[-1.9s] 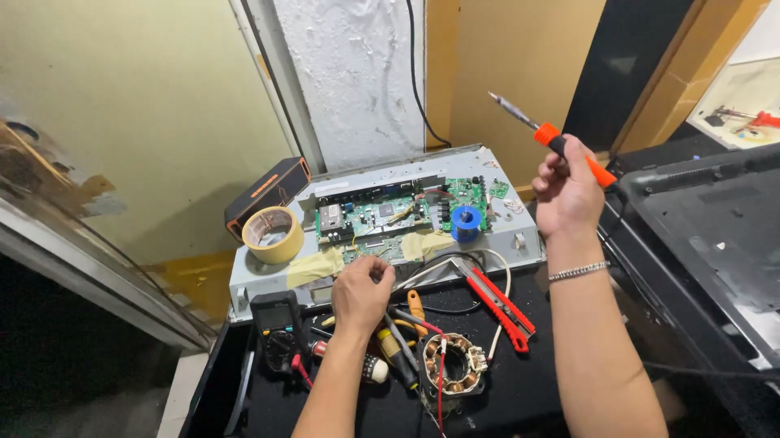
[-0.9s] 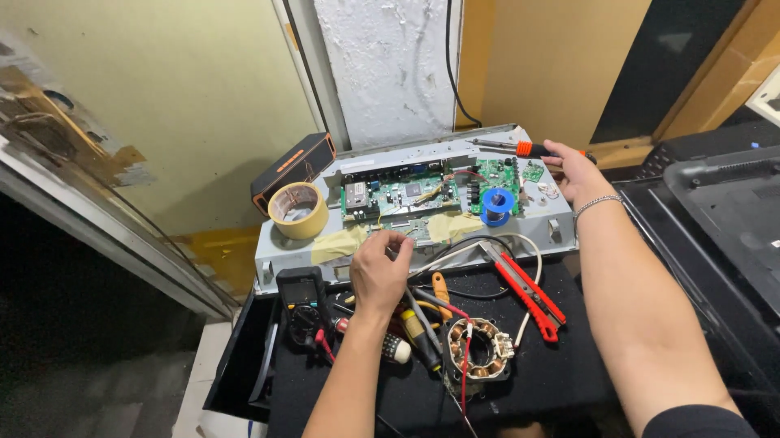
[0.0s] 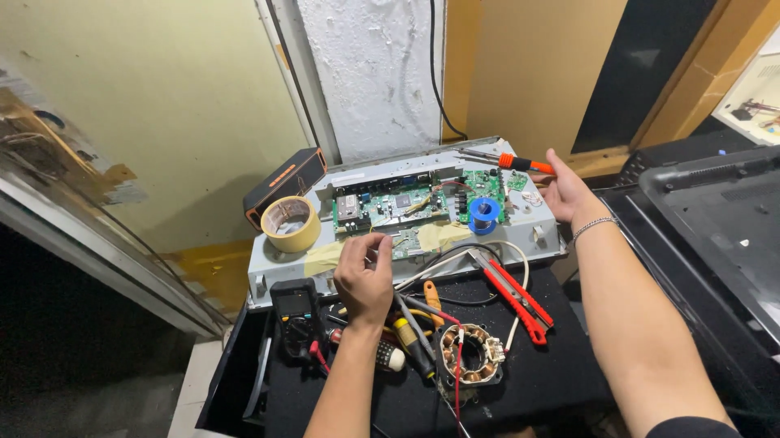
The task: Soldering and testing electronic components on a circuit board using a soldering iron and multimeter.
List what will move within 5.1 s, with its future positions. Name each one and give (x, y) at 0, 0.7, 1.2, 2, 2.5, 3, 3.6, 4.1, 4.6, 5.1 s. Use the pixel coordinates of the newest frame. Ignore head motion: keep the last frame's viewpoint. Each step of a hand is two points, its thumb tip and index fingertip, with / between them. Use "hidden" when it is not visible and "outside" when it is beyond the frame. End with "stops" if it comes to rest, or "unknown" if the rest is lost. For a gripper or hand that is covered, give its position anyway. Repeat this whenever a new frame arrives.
orange-handled soldering iron: (513, 162) (513, 162) (513, 162) (513, 162) (513, 162) (513, 162) (513, 162) (513, 162) (516, 158) (546, 178)
thin jumper wire: (397, 241) (396, 240) (384, 235) (389, 235) (403, 238) (423, 252) (395, 246) stops
left hand: (386, 239)/(386, 240) (388, 238)/(385, 237) (373, 233)/(371, 231) (377, 232)/(375, 230) (393, 235)/(391, 235) (421, 251)/(422, 249) (393, 248)/(389, 253) (384, 248)/(381, 256) stops
right hand: (548, 146)/(524, 177) (522, 179)/(537, 193) (406, 312)/(400, 314) (408, 264)/(406, 255) (405, 277)/(404, 275) (429, 251)/(425, 256) (585, 188)/(561, 194) (575, 165)/(551, 176) (546, 149)/(536, 165) (569, 176)/(562, 178)

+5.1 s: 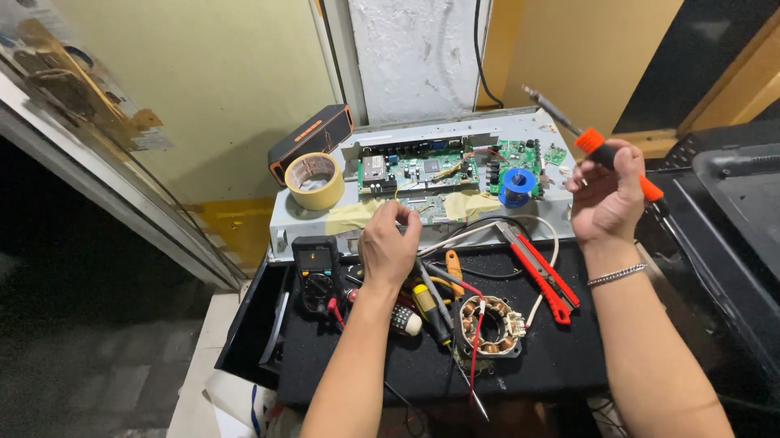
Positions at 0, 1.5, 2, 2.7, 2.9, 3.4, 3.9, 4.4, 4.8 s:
orange-handled soldering iron: (597, 148) (515, 205) stops
right hand: (621, 149)/(612, 152) (526, 194)/(517, 196) stops

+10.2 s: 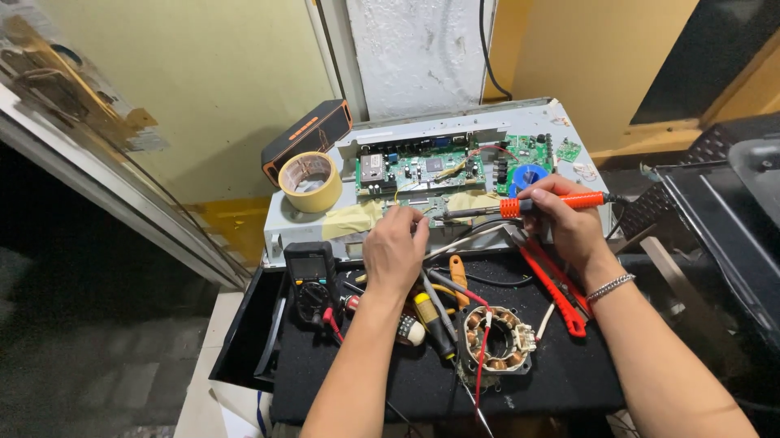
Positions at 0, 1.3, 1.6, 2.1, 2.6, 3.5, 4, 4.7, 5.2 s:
orange-handled soldering iron: (519, 207) (522, 206) (521, 207) (521, 207) (523, 207) (528, 205) (528, 205) (530, 205) (629, 160)
right hand: (533, 192)/(521, 195) (536, 191)/(523, 196) (535, 190)/(523, 195) (534, 191)/(523, 196) (536, 191)/(524, 196) (543, 186)/(528, 190) (542, 187)/(528, 192) (547, 186)/(530, 192) (659, 145)/(636, 154)

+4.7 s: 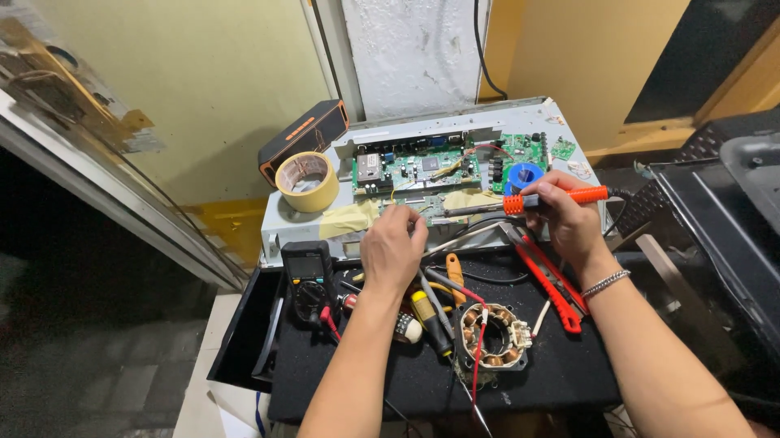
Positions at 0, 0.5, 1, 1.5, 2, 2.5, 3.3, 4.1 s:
orange-handled soldering iron: (524, 203) (617, 158) (581, 109) (557, 125) (546, 130) stops
thin jumper wire: (428, 214) (425, 217) (428, 212) (424, 212) (423, 212) (426, 212) (461, 220) (453, 218)
left hand: (423, 224)/(417, 227) (421, 225)/(417, 229) (422, 221)/(420, 225) (416, 218)/(416, 222) (416, 217)/(414, 220) (421, 211)/(424, 216) (449, 231)/(444, 230) (442, 223)/(443, 225)
right hand: (542, 185)/(526, 191) (652, 143)/(629, 153) (607, 95)/(605, 107) (580, 116)/(569, 133) (576, 121)/(552, 161) (533, 159)/(540, 144) (493, 178)/(480, 200) (459, 209)/(455, 201)

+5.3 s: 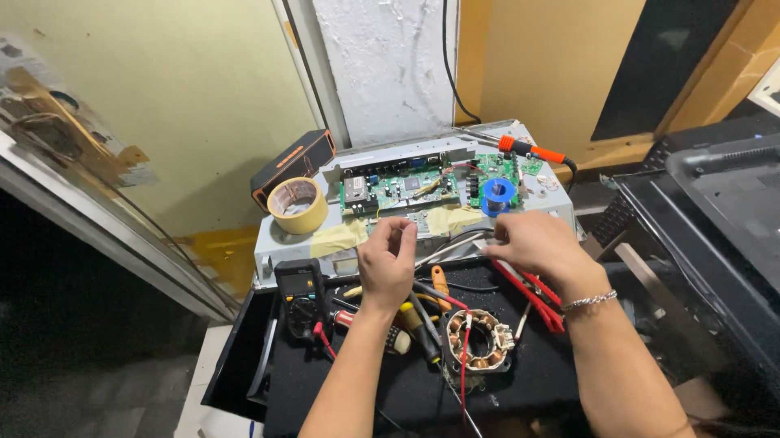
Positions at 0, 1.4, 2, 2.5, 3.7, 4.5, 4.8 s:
red utility knife: (528, 287) (488, 256) (489, 252) (490, 255) (498, 254) (525, 252) (537, 251)
thin jumper wire: (419, 226) (423, 235) (427, 237) (428, 237) (429, 243) (447, 226) (438, 230)
left hand: (412, 227)/(416, 231) (421, 242)/(415, 247) (421, 244)/(418, 249) (424, 246)/(421, 252) (426, 253)/(419, 257) (432, 235)/(432, 236) (436, 237)/(436, 238)
right hand: (489, 251)/(504, 244) (445, 239)/(446, 234) (443, 239)/(446, 238) (448, 238)/(448, 238) (451, 248)/(452, 243) (469, 211)/(462, 202) (454, 237)/(443, 213)

